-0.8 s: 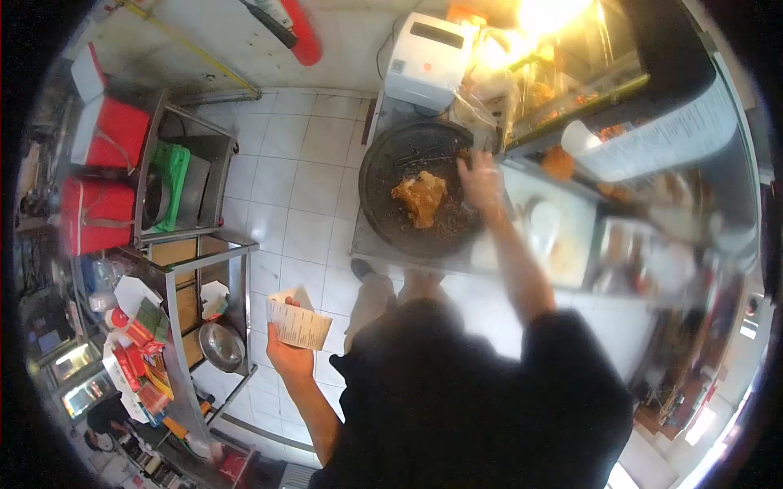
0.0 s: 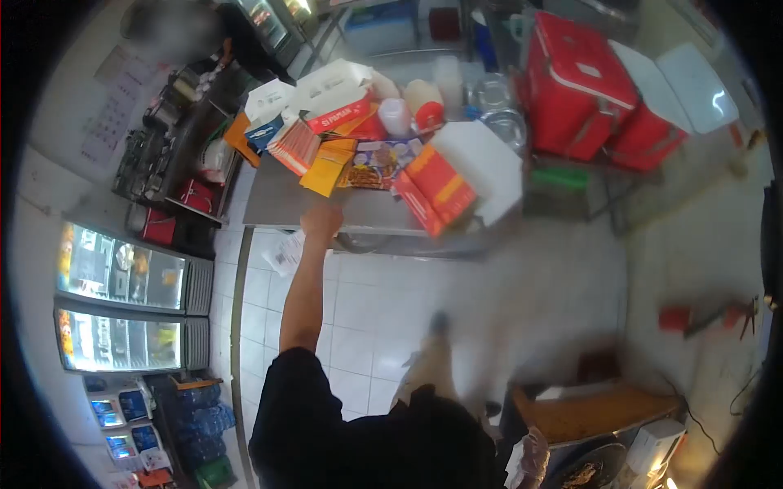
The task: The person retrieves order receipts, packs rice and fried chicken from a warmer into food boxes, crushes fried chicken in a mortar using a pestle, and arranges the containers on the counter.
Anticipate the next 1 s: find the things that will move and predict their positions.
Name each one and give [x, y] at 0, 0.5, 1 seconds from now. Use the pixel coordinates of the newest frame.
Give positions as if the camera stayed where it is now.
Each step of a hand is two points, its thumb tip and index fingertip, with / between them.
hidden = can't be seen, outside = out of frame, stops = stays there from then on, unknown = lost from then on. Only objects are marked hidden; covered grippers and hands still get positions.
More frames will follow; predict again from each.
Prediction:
white paper order receipt: [284, 253] [286, 164] [239, 182]
left hand: [338, 206]/[326, 206] [338, 138]/[330, 134] [280, 143]/[264, 139]
right hand: [536, 443]/[541, 433] [518, 419]/[520, 416] [512, 417]/[518, 412]

